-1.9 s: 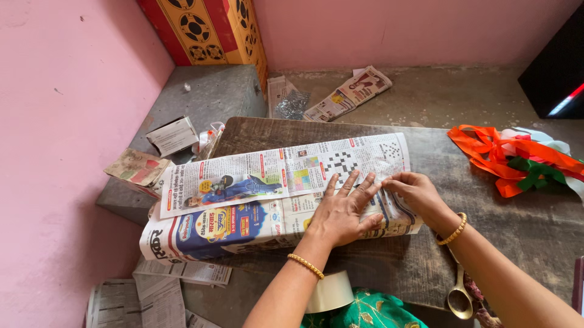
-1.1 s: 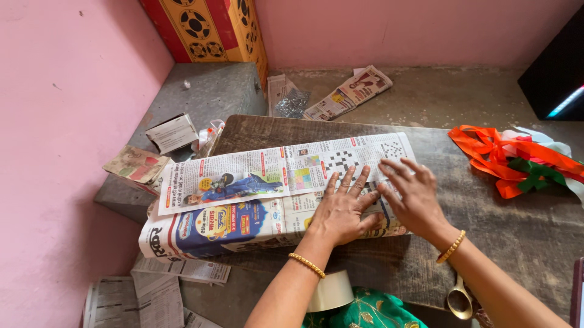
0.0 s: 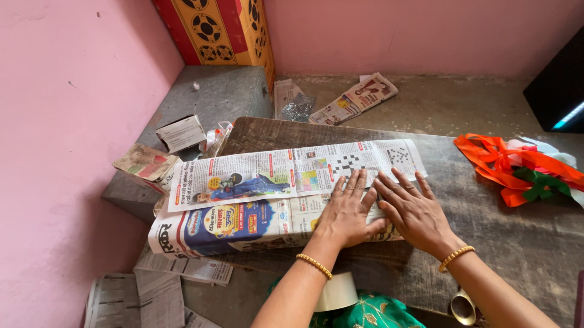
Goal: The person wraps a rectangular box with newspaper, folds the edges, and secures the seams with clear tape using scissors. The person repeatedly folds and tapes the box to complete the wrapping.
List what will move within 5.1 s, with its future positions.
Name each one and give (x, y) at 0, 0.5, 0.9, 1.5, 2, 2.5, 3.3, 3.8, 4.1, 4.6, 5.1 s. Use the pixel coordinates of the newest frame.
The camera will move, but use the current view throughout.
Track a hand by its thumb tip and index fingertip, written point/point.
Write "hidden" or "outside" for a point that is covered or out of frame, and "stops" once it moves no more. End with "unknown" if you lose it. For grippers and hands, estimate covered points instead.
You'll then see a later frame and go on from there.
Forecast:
roll of clear tape: (336, 292) (336, 292) (336, 292) (336, 292) (342, 277) (349, 312) outside outside outside outside outside
large brass-handled scissors: (464, 304) (464, 304) (464, 304) (464, 304) (464, 304) (464, 304) (464, 304) (464, 304) (464, 304) (470, 283) (494, 286)
left hand: (386, 222)/(375, 186) (388, 221)/(378, 186) (386, 222)/(378, 191) (309, 230)/(310, 228) (312, 313)/(283, 266) outside outside/(296, 315) outside (305, 300)/(304, 306) (319, 303)/(315, 301) (313, 302)/(308, 295)
right hand: (382, 208)/(377, 180) (389, 209)/(382, 189) (436, 239)/(457, 223) (349, 325)/(337, 271) (356, 305)/(352, 258) outside/(363, 288) outside/(350, 323) outside/(342, 321) outside (459, 291)/(480, 280) (499, 301)/(500, 297)

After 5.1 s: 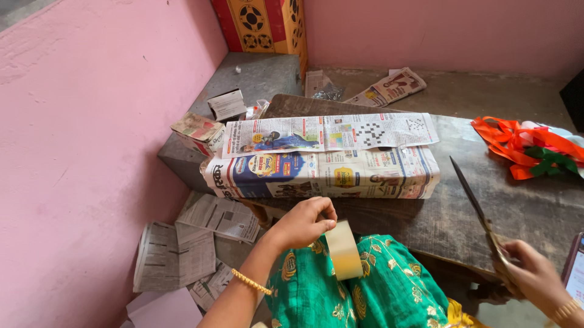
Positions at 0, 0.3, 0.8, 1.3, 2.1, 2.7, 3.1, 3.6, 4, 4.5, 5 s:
large brass-handled scissors: (489, 231) (457, 242) (395, 220) (411, 213) (423, 225) stops
piece of clear tape: hidden hidden hidden (305, 186) (320, 178) (323, 196) (339, 143) (340, 127) (323, 126) (284, 147) (280, 148)
left hand: (332, 224)/(328, 221) (333, 225)/(330, 221) (327, 229)/(325, 222) (294, 180)/(297, 184) (304, 186)/(312, 205) (313, 192)/(313, 220) (298, 183)/(323, 196) (338, 139)/(320, 127) (296, 155)/(284, 139) (283, 162)/(275, 151) (276, 161)/(272, 149)
right hand: (496, 257)/(498, 255) (489, 282)/(490, 249) (428, 246)/(424, 212) (436, 253)/(439, 220) (351, 197)/(359, 163) (333, 189)/(324, 178) (361, 127)/(364, 120) (348, 126)/(351, 118) (323, 118)/(326, 111) (284, 145)/(288, 138) (285, 149)/(286, 141)

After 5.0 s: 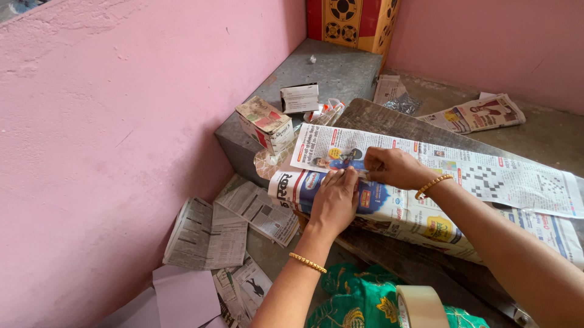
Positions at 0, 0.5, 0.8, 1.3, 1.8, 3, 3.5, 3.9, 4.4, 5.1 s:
newspaper-wrapped box: (420, 195) (418, 194) (419, 194) (420, 194) (421, 195) (418, 199) (420, 196) (424, 202) (427, 209) (427, 209)
roll of clear tape: (422, 307) (422, 307) (422, 307) (422, 307) (422, 307) (422, 307) (422, 307) (434, 320) outside outside
left hand: (355, 189)/(354, 173) (348, 189)/(365, 180) (350, 189)/(364, 187) (350, 188)/(364, 187) (346, 197)/(363, 179) (353, 197)/(358, 178) (367, 214)/(366, 185) (427, 222)/(412, 192) outside (411, 299)/(409, 298)
right hand: (368, 177)/(371, 167) (366, 176)/(368, 167) (367, 178)/(371, 165) (367, 169)/(377, 140) (402, 186)/(384, 177) (377, 184)/(369, 169) (435, 283)/(436, 294) outside/(429, 319) outside outside

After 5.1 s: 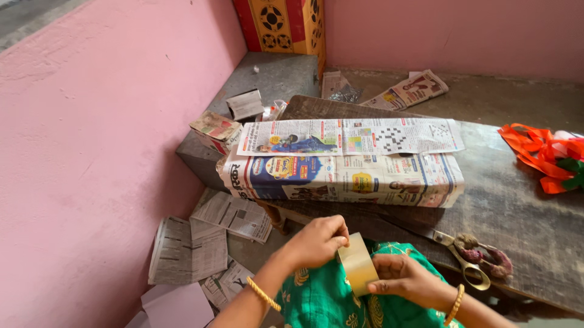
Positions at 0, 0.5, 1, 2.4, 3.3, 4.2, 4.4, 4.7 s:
large brass-handled scissors: (444, 239) (444, 240) (452, 250) (416, 219) (444, 235) stops
piece of clear tape: hidden hidden hidden (328, 192) (358, 183) (350, 180) (350, 185) (348, 186)
left hand: (340, 235)/(339, 235) (340, 228)/(339, 230) (339, 230)/(338, 231) (313, 189)/(320, 192) (348, 190)/(339, 171) (353, 208)/(340, 177) (342, 190)/(321, 171) (347, 189)/(332, 174)
right hand: (370, 287)/(359, 275) (468, 272)/(467, 241) (468, 272)/(458, 265) (438, 257)/(432, 223) (368, 177)/(368, 190) (356, 177)/(355, 181) (356, 178)/(357, 178) (354, 181)/(357, 177)

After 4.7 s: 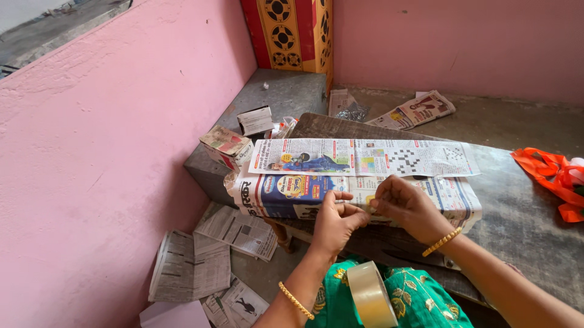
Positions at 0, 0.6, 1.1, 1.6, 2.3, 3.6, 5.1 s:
piece of clear tape: (369, 209) (372, 162) (358, 175) (355, 178) (353, 174) hidden hidden
left hand: (368, 212)/(352, 196) (356, 189)/(351, 172) (352, 194)/(340, 170) (354, 194)/(356, 177) (351, 196)/(356, 183) (352, 195)/(348, 174) (354, 200)/(339, 175)
right hand: (375, 204)/(378, 200) (370, 157)/(377, 153) (356, 173)/(363, 167) (357, 176)/(358, 171) (354, 172)/(354, 153) (354, 192)/(351, 166) (443, 232)/(444, 225)

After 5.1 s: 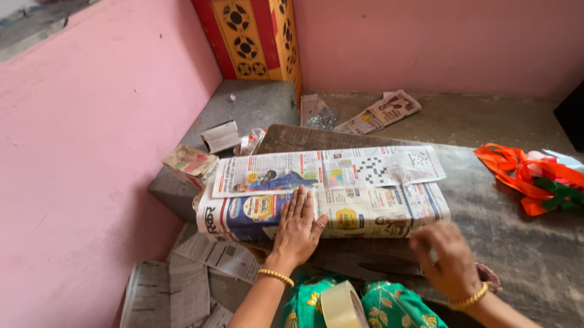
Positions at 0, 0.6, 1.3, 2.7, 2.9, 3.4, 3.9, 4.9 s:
newspaper-wrapped box: (324, 194) (329, 203) (331, 195) (331, 192) (335, 192) (338, 191) (333, 183) (318, 190)
roll of clear tape: (343, 306) (356, 321) (525, 242) hidden hidden hidden hidden hidden
left hand: (325, 217)/(309, 191) (341, 257)/(347, 262) (370, 225)/(352, 196) (236, 235)/(250, 230) (257, 226)/(266, 224) (255, 226)/(257, 223) (247, 216)/(254, 213) (243, 233)/(229, 253)
right hand: (417, 245)/(417, 236) outside/(348, 318) (502, 255)/(515, 250) (302, 182)/(306, 158) (297, 179)/(295, 156) (284, 168)/(280, 156) (262, 163)/(265, 152) (258, 190)/(258, 154)

